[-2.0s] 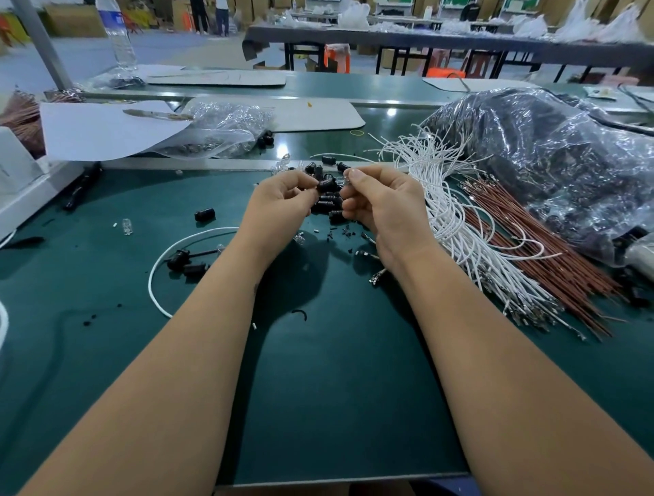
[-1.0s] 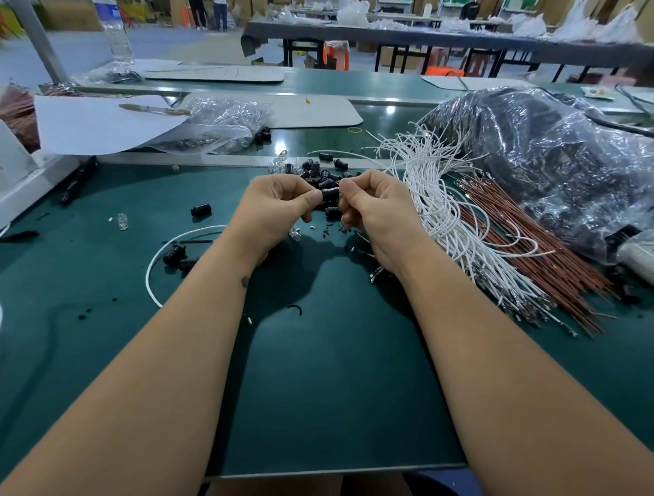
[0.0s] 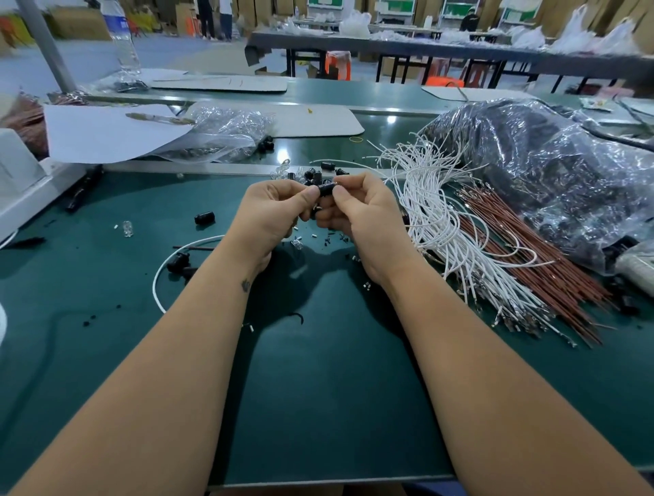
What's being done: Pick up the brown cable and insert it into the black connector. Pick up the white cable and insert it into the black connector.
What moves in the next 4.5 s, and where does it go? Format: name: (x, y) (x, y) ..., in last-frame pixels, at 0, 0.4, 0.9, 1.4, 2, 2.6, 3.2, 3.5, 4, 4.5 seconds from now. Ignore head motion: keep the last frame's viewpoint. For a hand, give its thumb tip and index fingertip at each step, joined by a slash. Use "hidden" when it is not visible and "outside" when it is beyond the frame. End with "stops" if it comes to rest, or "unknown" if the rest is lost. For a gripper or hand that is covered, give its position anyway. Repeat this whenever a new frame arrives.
black connector: (326, 189) (352, 180) (329, 112) (167, 193) stops
white cable: (159, 270) (168, 261) (217, 306) (24, 277) stops
black connector: (204, 219) (204, 219) (204, 219) (204, 219) (227, 212) (256, 182) (294, 143) (271, 140) (301, 165) (298, 172)
white cable: hidden hidden hidden hidden hidden (373, 190) (309, 183) (343, 146) (305, 192) (313, 195)
left hand: (316, 188)/(317, 201) (317, 189)/(321, 201) (249, 119)/(252, 132) (153, 210)/(153, 185) (227, 211)/(226, 216) (307, 188)/(298, 186) (281, 152)/(300, 147) (263, 149)/(278, 145) (288, 167)/(303, 162) (289, 175)/(305, 172)
right hand: (338, 189)/(335, 185) (365, 180)/(363, 174) (330, 192)/(370, 140) (286, 231)/(272, 220) (203, 275)/(180, 270) (385, 211)/(380, 214) (326, 182)/(323, 188) (408, 140)/(399, 146) (308, 191)/(307, 188) (335, 190)/(328, 187)

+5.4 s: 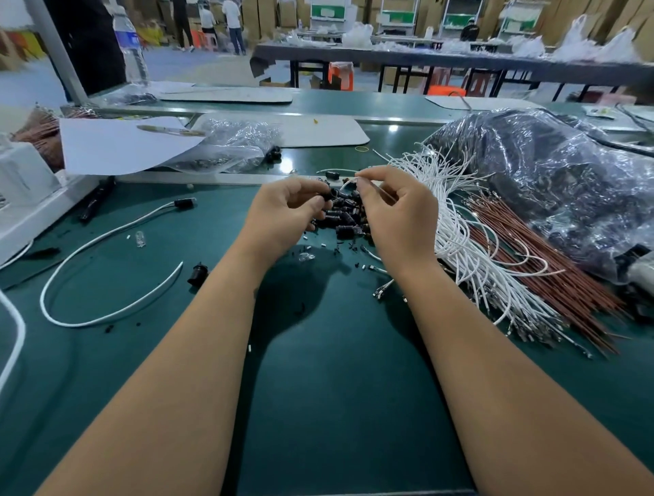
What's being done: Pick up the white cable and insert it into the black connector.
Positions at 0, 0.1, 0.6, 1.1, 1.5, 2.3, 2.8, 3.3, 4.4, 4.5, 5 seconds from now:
white cable: (354, 178) (355, 176) (356, 182) (355, 190) (343, 189) (361, 208) (371, 195) (408, 312) (408, 315) (407, 315) (410, 324)
left hand: (317, 200)/(329, 189) (321, 200)/(331, 192) (331, 205)/(337, 195) (331, 202)/(328, 179) (320, 182)/(321, 181) (331, 201)/(328, 186) (311, 191)/(319, 184) (324, 203)/(324, 181) (333, 203)/(334, 187) stops
right hand: (361, 178)/(355, 176) (368, 175)/(361, 174) (365, 179)/(358, 180) (361, 192)/(354, 196) (352, 192)/(347, 196) (349, 201)/(343, 207) (361, 192)/(355, 187) (363, 186)/(360, 189) (352, 197)/(352, 203) (346, 197)/(343, 203) (348, 200)/(345, 199)

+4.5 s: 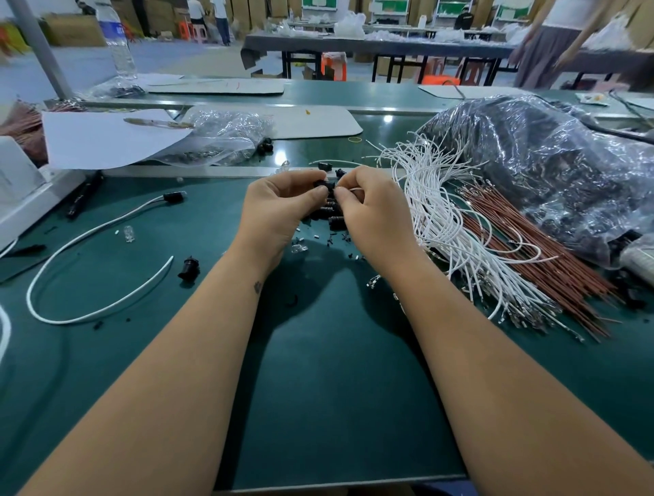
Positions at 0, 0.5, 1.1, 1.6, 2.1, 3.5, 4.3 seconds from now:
left hand: (325, 195)/(324, 177) (325, 197)/(319, 182) (331, 198)/(326, 183) (314, 188)/(310, 179) (335, 190)/(331, 184) (341, 221)/(340, 208) (324, 199)/(324, 185)
right hand: (338, 187)/(335, 193) (340, 190)/(337, 189) (343, 185)/(339, 190) (352, 178)/(351, 183) (351, 180)/(350, 179) (377, 173)/(375, 173) (366, 183)/(363, 184)

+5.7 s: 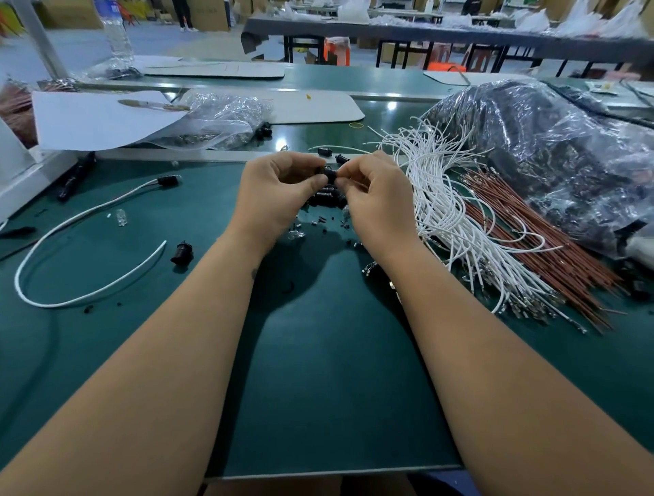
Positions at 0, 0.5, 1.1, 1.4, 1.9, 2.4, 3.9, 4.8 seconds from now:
white cable: (398, 295) (399, 297) (398, 299) (400, 300) (402, 300) (399, 300) (188, 245) (174, 254)
black connector: (329, 176) (326, 175) (333, 175) (339, 181) (328, 172) (332, 177) (359, 172) (337, 176)
left hand: (325, 182)/(324, 165) (327, 184)/(323, 165) (328, 173)/(327, 172) (334, 181)/(333, 183) (324, 175)/(324, 156) (333, 176)/(325, 175) (274, 165)/(279, 177) (324, 173)/(328, 173)
right hand: (339, 181)/(334, 178) (349, 177)/(364, 158) (343, 178)/(361, 160) (351, 177)/(362, 162) (345, 184)/(337, 179) (341, 181)/(334, 181) (360, 174)/(357, 174) (339, 184)/(328, 170)

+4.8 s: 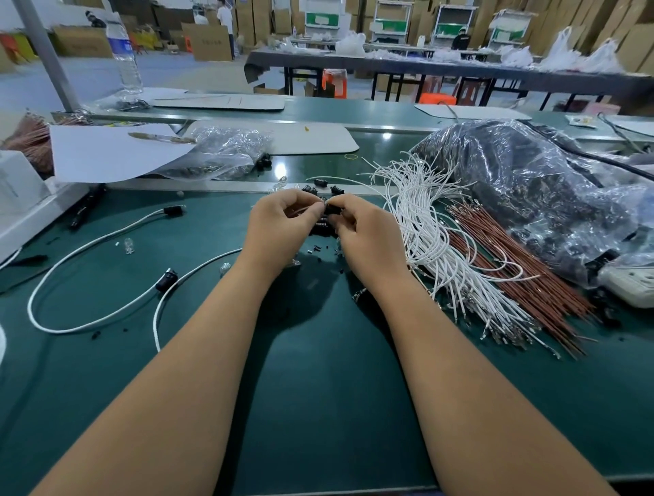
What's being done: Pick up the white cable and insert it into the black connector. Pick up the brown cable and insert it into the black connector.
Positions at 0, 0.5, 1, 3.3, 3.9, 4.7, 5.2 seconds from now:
black connector: (331, 209) (319, 197) (322, 199) (344, 230) (341, 226) (315, 187) (320, 197)
brown cable: hidden hidden hidden hidden (458, 172) (359, 174) (379, 173)
left hand: (319, 206)/(323, 206) (308, 193)/(311, 189) (310, 198)/(313, 196) (336, 223)/(335, 231) (331, 217)/(327, 224) (301, 185)/(300, 192) (308, 195)/(308, 200)
right hand: (333, 216)/(323, 203) (339, 209)/(340, 204) (350, 198)/(345, 197) (474, 232)/(476, 227) (445, 154)/(443, 158) (365, 171)/(354, 173) (328, 194)/(331, 194)

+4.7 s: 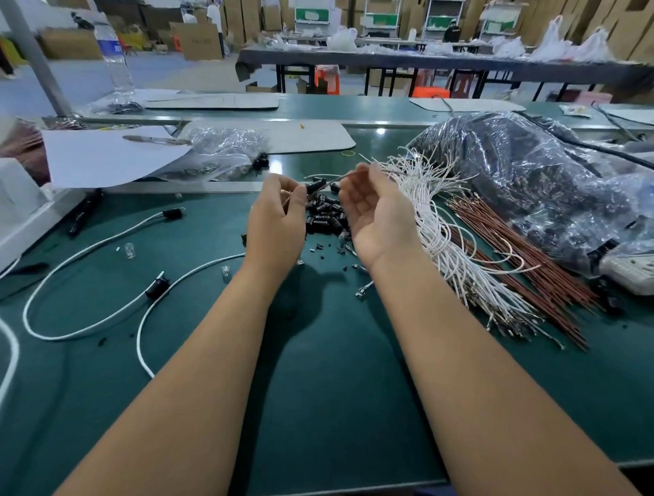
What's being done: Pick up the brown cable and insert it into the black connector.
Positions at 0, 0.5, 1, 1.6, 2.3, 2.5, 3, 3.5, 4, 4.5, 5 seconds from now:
black connector: (316, 186) (321, 195) (317, 196) (324, 198) (321, 200) (324, 201) (328, 204) (325, 200) (323, 199) (327, 205) (340, 198)
brown cable: (360, 172) (379, 170) (389, 177) (395, 197) (411, 186) (412, 184) (417, 171) (403, 185) (404, 188) (379, 190) (325, 201)
left hand: (302, 184)/(301, 191) (309, 194)/(309, 199) (304, 193)/(302, 199) (310, 195)/(310, 200) (311, 197)/(311, 205) (313, 198)/(315, 206) (317, 200)/(318, 207) (313, 195)/(315, 204) (309, 190)/(313, 202) (321, 211)/(323, 209) (260, 212)/(257, 215)
right hand: (365, 168)/(355, 170) (329, 193)/(333, 192) (330, 196)/(330, 197) (324, 207)/(331, 199) (370, 192)/(375, 183) (369, 189)/(375, 181) (353, 197)/(355, 185) (354, 182)/(337, 194) (350, 185)/(346, 198) (328, 196)/(327, 200) (344, 192)/(346, 196)

